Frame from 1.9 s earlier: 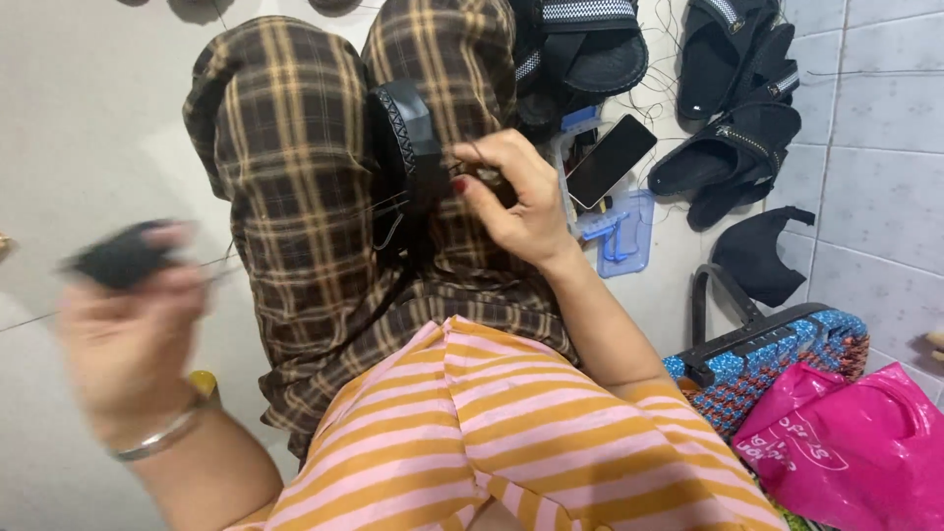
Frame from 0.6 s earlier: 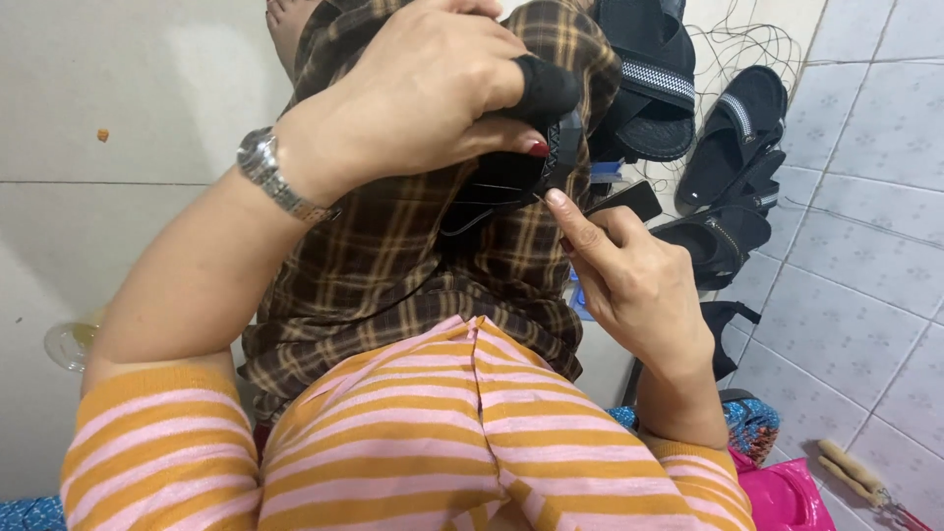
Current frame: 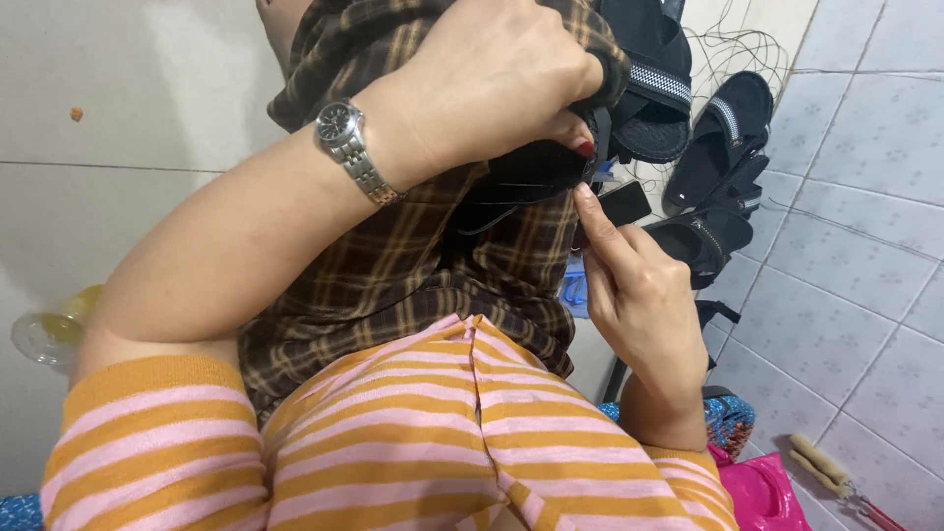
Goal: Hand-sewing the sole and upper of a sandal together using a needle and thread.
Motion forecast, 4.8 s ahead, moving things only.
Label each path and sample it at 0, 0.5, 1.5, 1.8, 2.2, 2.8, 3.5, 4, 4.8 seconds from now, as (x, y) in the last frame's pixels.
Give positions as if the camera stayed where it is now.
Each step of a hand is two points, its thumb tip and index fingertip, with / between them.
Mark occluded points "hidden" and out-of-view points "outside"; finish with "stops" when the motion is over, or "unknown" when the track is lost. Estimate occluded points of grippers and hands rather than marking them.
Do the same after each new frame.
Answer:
black sandal: (549, 165) (547, 171) (547, 143) (557, 130) (557, 130) (561, 126) (567, 123) (573, 122) (560, 109)
wooden-handled sewing awl: (593, 215) (592, 229) (592, 217) (583, 223) (585, 207) (629, 269) (630, 243) (598, 241) (585, 223)
black sewing thread: (513, 190) (508, 195) (506, 171) (524, 177) (537, 176) (565, 222) (569, 209) (531, 201) (535, 180)
left hand: (579, 133)/(552, 95) (575, 145)/(549, 102) (557, 119)/(523, 74) (505, 184)/(487, 184) (505, 190)/(523, 172) (511, 187)/(543, 132) (539, 180)/(543, 149) (509, 217)/(502, 194) (503, 161)/(509, 139)
right hand: (596, 250)/(579, 191) (585, 244)/(575, 202) (571, 218)/(570, 179) (569, 229)/(579, 205) (574, 214)/(581, 189) (572, 276)/(600, 209) (585, 243)/(588, 243) (565, 236)/(557, 215) (539, 210)/(560, 192)

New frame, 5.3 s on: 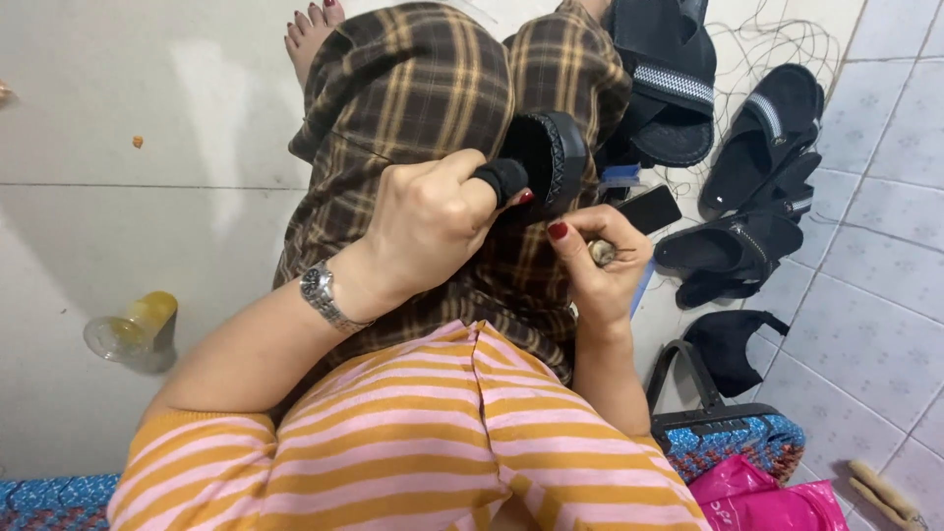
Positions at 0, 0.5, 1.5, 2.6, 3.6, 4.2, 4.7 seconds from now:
black sandal: (543, 165) (543, 165) (554, 185) (543, 181) (554, 182) (555, 178) (573, 187)
wooden-handled sewing awl: (600, 251) (543, 368) (605, 248) (584, 260) (612, 296) (616, 297) (650, 269)
black sewing thread: (543, 218) (519, 287) (541, 231) (523, 229) (565, 264) (565, 252) (582, 251)
left hand: (511, 185)/(484, 200) (536, 246)/(489, 258) (520, 228)/(533, 146) (500, 219)/(484, 221) (526, 227)/(541, 177) (531, 224)/(545, 175) (540, 244)/(529, 223)
right hand: (557, 232)/(563, 233) (503, 355)/(490, 340) (600, 257)/(574, 215) (571, 263)/(570, 232) (567, 289)/(571, 279) (569, 276)/(575, 268) (614, 267)/(604, 263)

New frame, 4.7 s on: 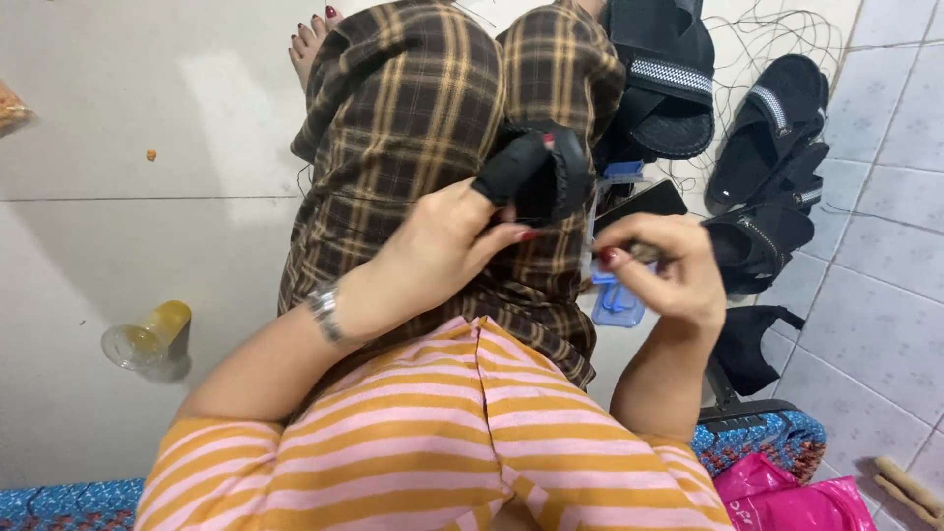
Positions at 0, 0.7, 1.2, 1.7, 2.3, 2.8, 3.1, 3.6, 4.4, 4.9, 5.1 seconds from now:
black sandal: (549, 174) (503, 168) (503, 168) (503, 168) (503, 168) (503, 168) (525, 186) (533, 182) (514, 166) stops
wooden-handled sewing awl: (640, 255) (835, 281) (545, 212) (568, 246) (572, 244) (575, 242) (580, 251) (574, 249) (553, 254) (553, 237) (618, 298)
black sewing thread: (568, 240) (470, 195) (484, 200) (517, 214) (456, 217) (455, 206) (499, 227) (500, 215) (488, 228) (511, 223) (542, 251)
left hand: (522, 235)/(511, 214) (327, 210)/(315, 163) (466, 273)/(460, 252) (496, 191)/(445, 223) (397, 207)/(388, 185) (428, 211)/(345, 208) (492, 219)/(512, 151) (502, 193)/(525, 140) (459, 237)/(445, 227) (490, 246)/(501, 223) (489, 248)/(505, 219)
right hand: (603, 254)/(593, 251) (899, 246)/(915, 236) (517, 184)/(534, 130) (524, 225)/(526, 235) (571, 412)/(523, 414) (570, 256)/(539, 213) (575, 269)/(539, 222) (570, 269)/(545, 218) (550, 270)/(543, 233) (550, 246)/(540, 218) (628, 319)/(596, 275)

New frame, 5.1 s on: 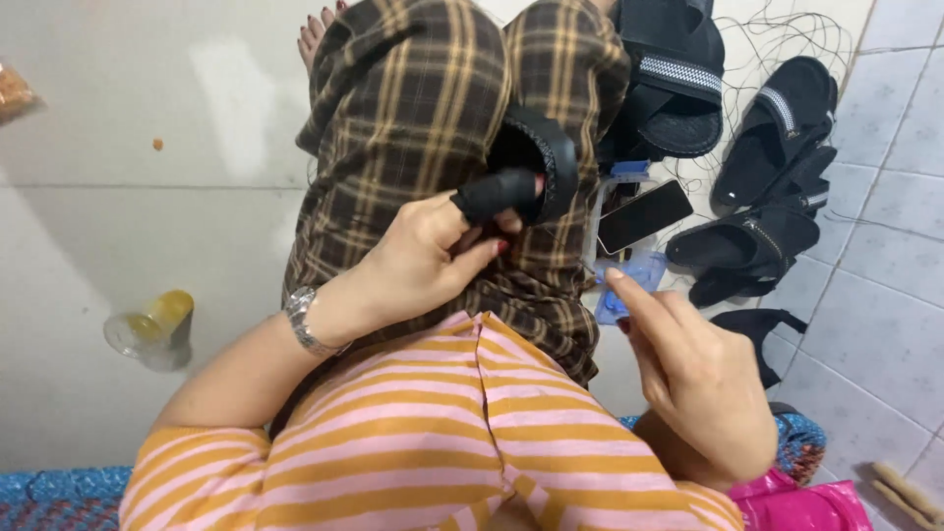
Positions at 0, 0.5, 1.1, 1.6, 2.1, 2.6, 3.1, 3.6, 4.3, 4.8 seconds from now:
black sandal: (537, 162) (532, 171) (535, 172) (527, 167) (527, 167) (527, 167) (527, 167) (527, 167) (554, 177) (546, 172)
wooden-handled sewing awl: (631, 301) (603, 281) (648, 261) (574, 287) (897, 356) (571, 262) (565, 318) (596, 241) (599, 245) (580, 237)
black sewing thread: (555, 251) (546, 255) (568, 248) (505, 263) (417, 170) (522, 227) (513, 271) (407, 189) hidden hidden
left hand: (501, 247)/(519, 217) (515, 224)/(520, 195) (527, 227)/(525, 191) (492, 287)/(489, 261) (128, 88)/(123, 130) (509, 211)/(463, 226) (520, 240)/(477, 237) (176, 145)/(94, 147) (514, 198)/(538, 144) (508, 191)/(538, 135)
right hand: (641, 323)/(610, 277) (541, 293)/(556, 266) (593, 263)/(597, 270) (524, 278)/(512, 255) (940, 328)/outside (528, 237)/(530, 246) (510, 298)/(505, 293) (595, 266)/(559, 217) (599, 280)/(567, 210) (591, 265)/(557, 212)

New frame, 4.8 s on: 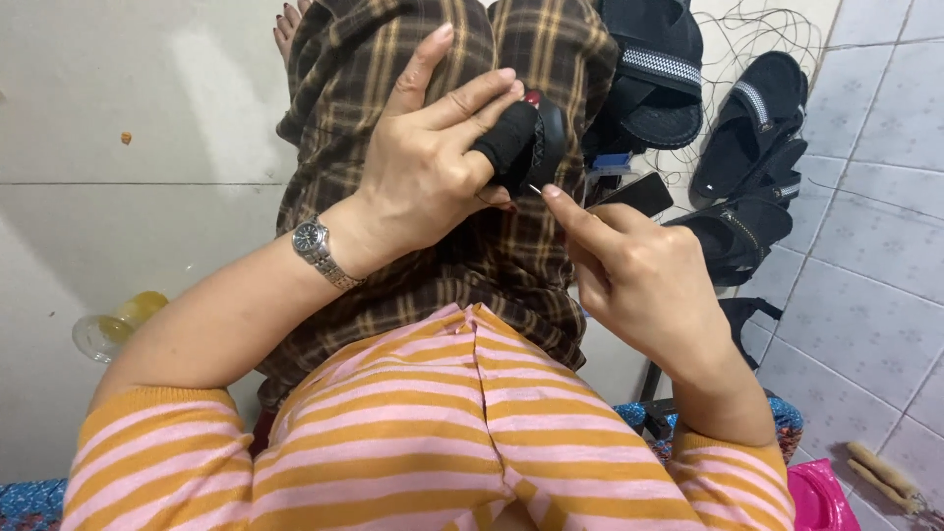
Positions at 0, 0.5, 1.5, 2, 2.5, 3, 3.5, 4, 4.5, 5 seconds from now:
black sandal: (537, 150) (521, 161) (539, 178) (551, 177) (528, 165) (528, 165) (528, 165) (528, 165) (525, 186) (523, 185)
wooden-handled sewing awl: (572, 217) (561, 235) (599, 286) (599, 277) (582, 280) (565, 283) (587, 232) (593, 252) (582, 250) (573, 246)
black sewing thread: hidden (514, 223) (539, 263) (518, 228) (461, 195) (517, 244) (527, 208) (422, 182) (443, 194) (469, 209)
left hand: (497, 172)/(529, 112) (482, 265)/(478, 258) (518, 231)/(524, 197) (496, 257)/(486, 239) (116, 91)/(80, 92) (505, 236)/(461, 241) (507, 184)/(470, 203) (112, 74)/(75, 57) (494, 231)/(503, 158) (494, 218)/(512, 155)
right hand: (582, 247)/(549, 191) (564, 255)/(559, 228) (550, 296)/(556, 292) (566, 277)/(555, 266) unknown

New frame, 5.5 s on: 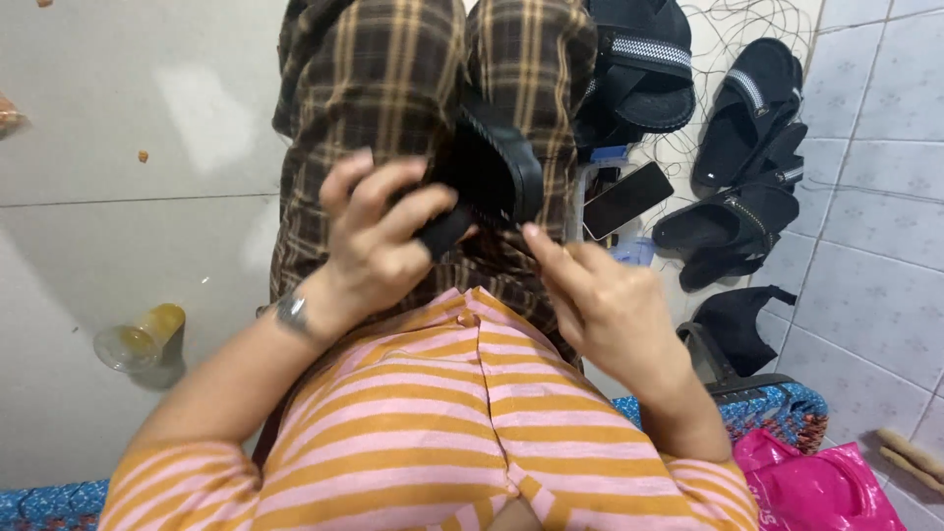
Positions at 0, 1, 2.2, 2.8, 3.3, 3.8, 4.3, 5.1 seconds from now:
wooden-handled sewing awl: (552, 254) (583, 295) (868, 332) (554, 260) (554, 311) (558, 236) (564, 250) (541, 244)
black sewing thread: (487, 224) (520, 259) (421, 209) (500, 238) (496, 273) (452, 220) hidden hidden
left hand: (471, 206)/(459, 209) (491, 245)/(497, 210) (25, 112)/(45, 130) (479, 210)/(465, 210) (494, 245)/(446, 238) (106, 137)/(48, 143) (508, 217)/(499, 159) (502, 229)/(488, 183)
right hand: (548, 271)/(530, 226) (537, 294)/(537, 284) (939, 354)/(920, 347) (509, 244)/(512, 250) (510, 299)/(505, 300) (553, 257)/(519, 217) (560, 279)/(536, 212) (539, 258)/(521, 220)

